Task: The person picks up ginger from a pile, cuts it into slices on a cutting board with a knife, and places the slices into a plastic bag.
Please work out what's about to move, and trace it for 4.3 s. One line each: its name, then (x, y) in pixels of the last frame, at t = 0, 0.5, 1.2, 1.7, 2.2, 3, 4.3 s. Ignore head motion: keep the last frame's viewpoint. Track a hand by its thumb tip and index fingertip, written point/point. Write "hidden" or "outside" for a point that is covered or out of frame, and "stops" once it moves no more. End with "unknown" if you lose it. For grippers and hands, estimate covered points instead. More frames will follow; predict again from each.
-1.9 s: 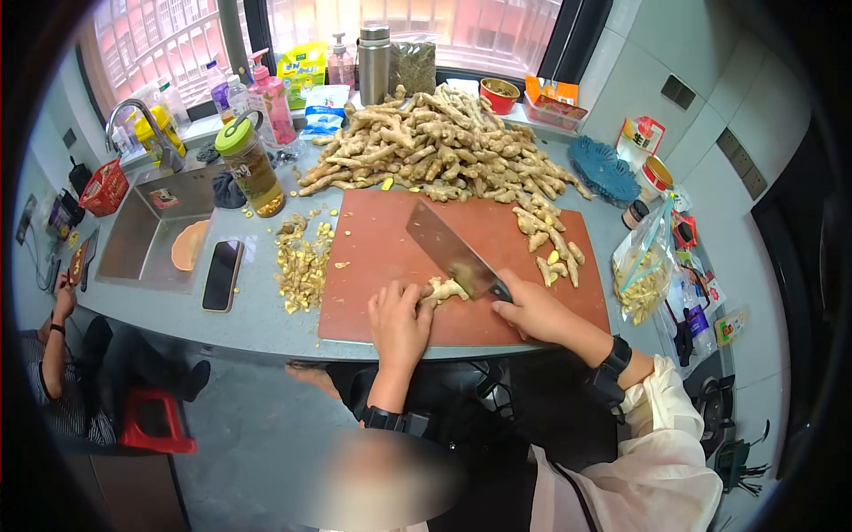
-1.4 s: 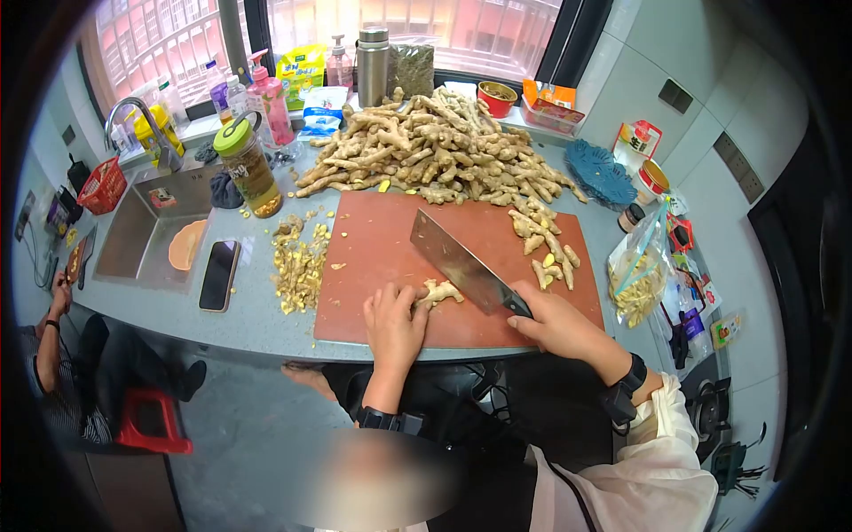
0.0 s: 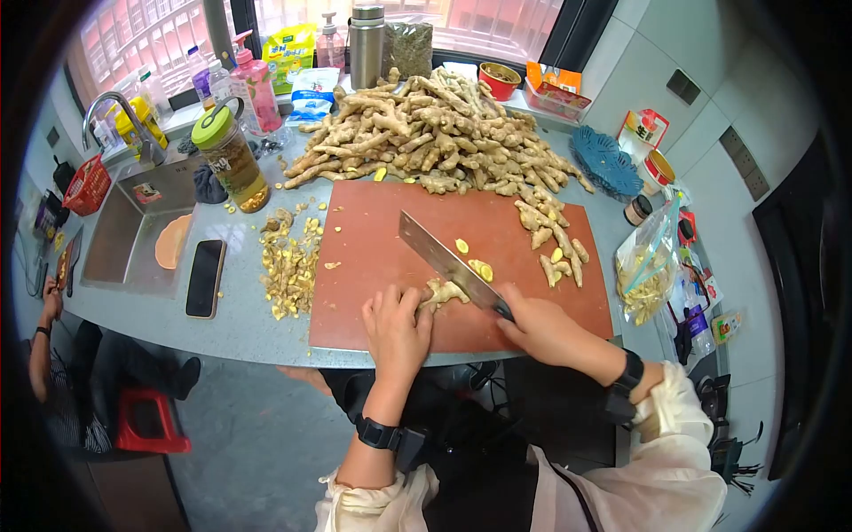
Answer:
steel cleaver with black handle: (451, 266) (463, 259) (452, 264) (467, 279) (471, 286) (517, 242) (442, 279)
left hand: (430, 308)/(425, 300) (430, 307)/(424, 299) (430, 308)/(426, 299) (428, 306)/(425, 297) (429, 307)/(424, 299) (431, 307)/(426, 297) (519, 292)/(518, 269)
right hand: (499, 325)/(507, 303) (519, 325)/(517, 299) (503, 322)/(511, 300) (518, 338)/(526, 316) (525, 345)/(529, 323) (543, 301)/(534, 276) (537, 323)/(533, 296)

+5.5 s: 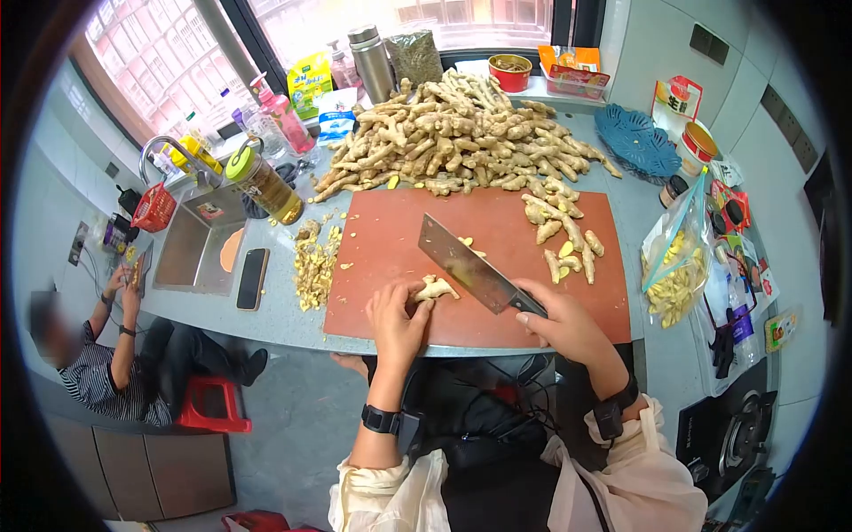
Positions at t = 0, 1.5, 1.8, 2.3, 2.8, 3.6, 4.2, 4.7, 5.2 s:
steel cleaver with black handle: (471, 267) (456, 267) (440, 262) (440, 257) (460, 273) (459, 260) (453, 269) (446, 265) (432, 254)
right hand: (522, 321)/(514, 289) (508, 319)/(520, 299) (490, 313)/(504, 296) (489, 311)/(501, 293) (511, 330)/(527, 311) (506, 322)/(512, 297) (504, 325)/(517, 304) (495, 319)/(507, 299) (479, 306)/(489, 288)

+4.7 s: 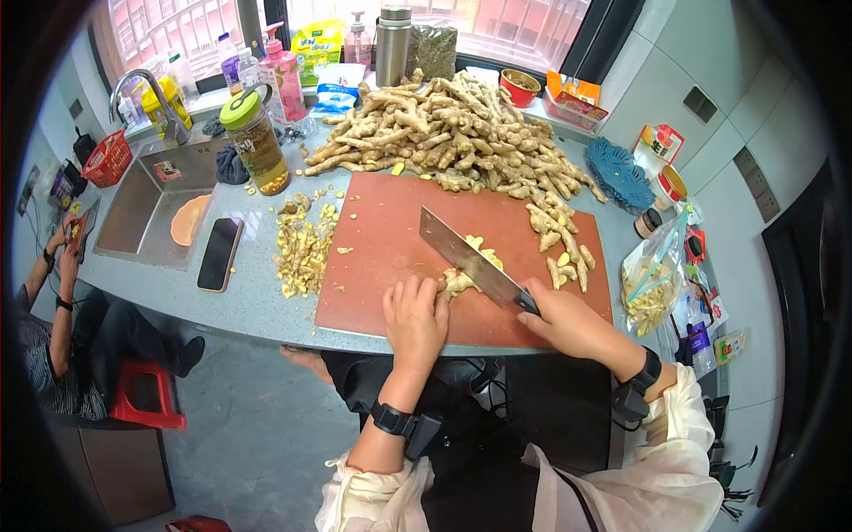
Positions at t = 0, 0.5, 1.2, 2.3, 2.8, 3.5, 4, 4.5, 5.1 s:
steel cleaver with black handle: (473, 261) (455, 248) (463, 251) (455, 240) (495, 253) stops
right hand: (521, 317)/(531, 299) (501, 304)/(511, 287) (508, 306)/(518, 287) (505, 294)/(505, 277) (524, 311)/(519, 298) (526, 309)/(525, 296) stops

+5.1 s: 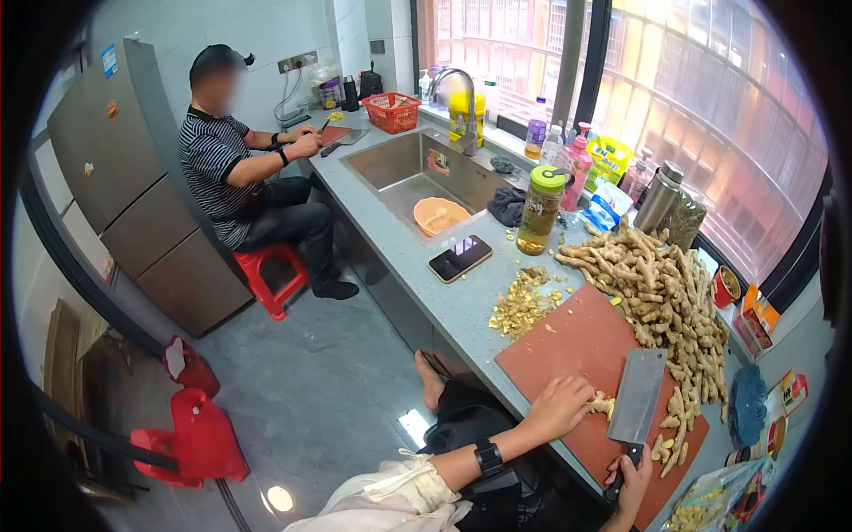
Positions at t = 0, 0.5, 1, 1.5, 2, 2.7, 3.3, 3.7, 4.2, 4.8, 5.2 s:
steel cleaver with black handle: (638, 402) (637, 401) (638, 401) (635, 402) (636, 402) (645, 405) (628, 403) (620, 380) (625, 414) (649, 456) (635, 466)
knobby ginger root piece: (600, 404) (600, 405) (601, 404) (601, 404) (600, 404) (599, 403) (599, 403) (600, 402) (594, 393) (586, 385) (581, 380)
left hand: (588, 408)/(587, 398) (586, 408)/(588, 397) (591, 408)/(589, 398) (588, 408)/(588, 398) (587, 407)/(587, 398) (589, 408)/(589, 400) (589, 407)/(588, 399) (588, 407)/(588, 399) (582, 400)/(582, 391) (604, 405)/(624, 380) (622, 390)/(634, 382)
right hand: (626, 454)/(630, 445) (627, 455)/(632, 442) (623, 458)/(628, 444) (625, 457)/(630, 444) (626, 455)/(631, 443) (628, 459)/(636, 443) (623, 466)/(632, 446) (618, 439)/(630, 425) (617, 470)/(626, 451) (623, 504)/(626, 492) (606, 511)/(608, 502)

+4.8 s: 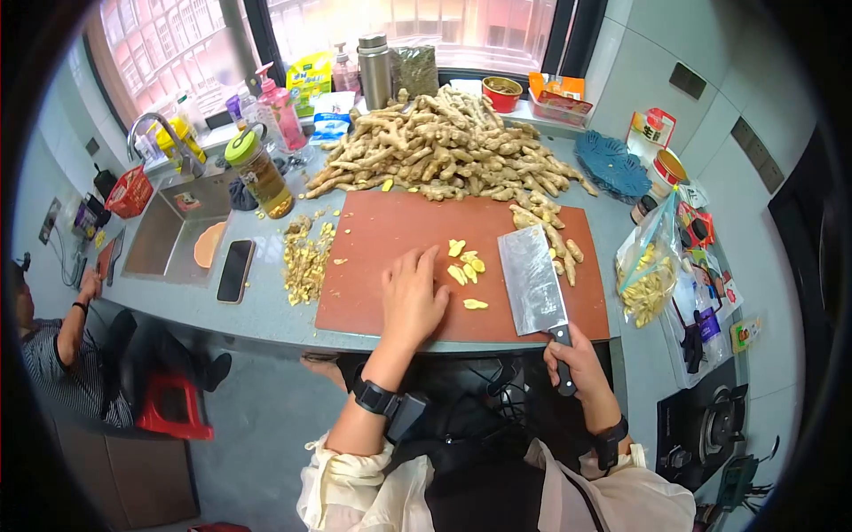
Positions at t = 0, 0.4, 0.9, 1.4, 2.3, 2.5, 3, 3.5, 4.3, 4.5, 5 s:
steel cleaver with black handle: (534, 286) (530, 302) (503, 313) (498, 314) (496, 310) (493, 314) (495, 317) (500, 304) (677, 297) (671, 283) (673, 270)
bunch of yellow ginger slices: (466, 267) (471, 266) (474, 277) (482, 283) (477, 282) (473, 287) (478, 288) (487, 272) (675, 262) (670, 250) (654, 249)
left hand: (439, 283)/(435, 249) (453, 253)/(460, 237) (457, 300)/(461, 258) (461, 279)/(468, 254) (450, 281)/(452, 273) (453, 277)/(454, 274) (462, 273)/(463, 271) (437, 274)/(438, 246) (398, 280)/(389, 261) stops
right hand: (553, 343)/(546, 330) (545, 359)/(540, 348) (516, 369)/(509, 356) (512, 370)/(505, 356) (517, 366)/(510, 353) (515, 370)/(508, 357) (518, 364)/(508, 350) (533, 362)/(517, 348) (677, 358)/(673, 341) (673, 337)/(669, 322) (666, 302)/(665, 285)

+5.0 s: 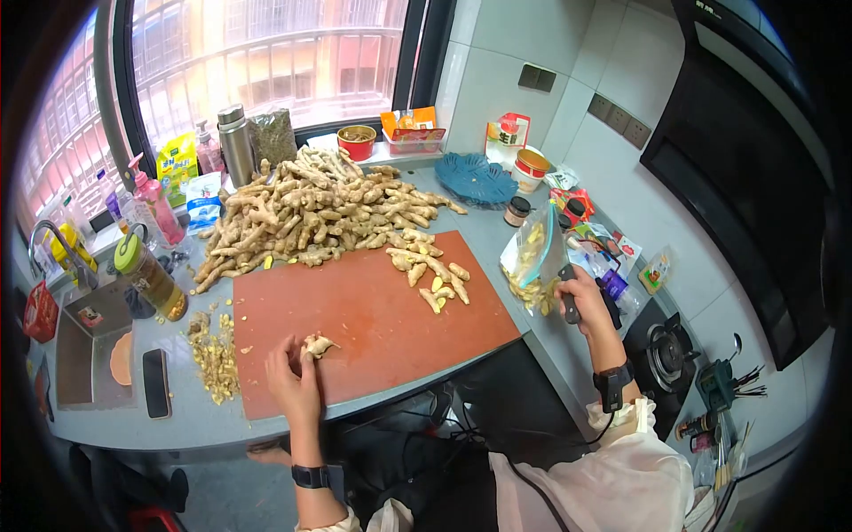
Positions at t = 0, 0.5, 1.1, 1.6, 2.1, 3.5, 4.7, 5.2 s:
steel cleaver with black handle: (558, 255) (562, 248) (558, 255) (558, 246) (570, 258) (571, 246) (364, 322) (358, 333)
left hand: (306, 356)/(291, 341) (305, 356)/(292, 340) (306, 356)/(291, 340) (305, 356)/(292, 340) (420, 304)/(425, 273) (459, 282)/(458, 247) (321, 358)/(311, 352) (317, 356)/(311, 350)
right hand: (561, 284)/(555, 271) (576, 291)/(571, 265) (571, 296)/(565, 272) (584, 294)/(572, 270) (593, 307)/(582, 280) (612, 314)/(595, 276) (430, 361)/(415, 335) (427, 362)/(411, 336)

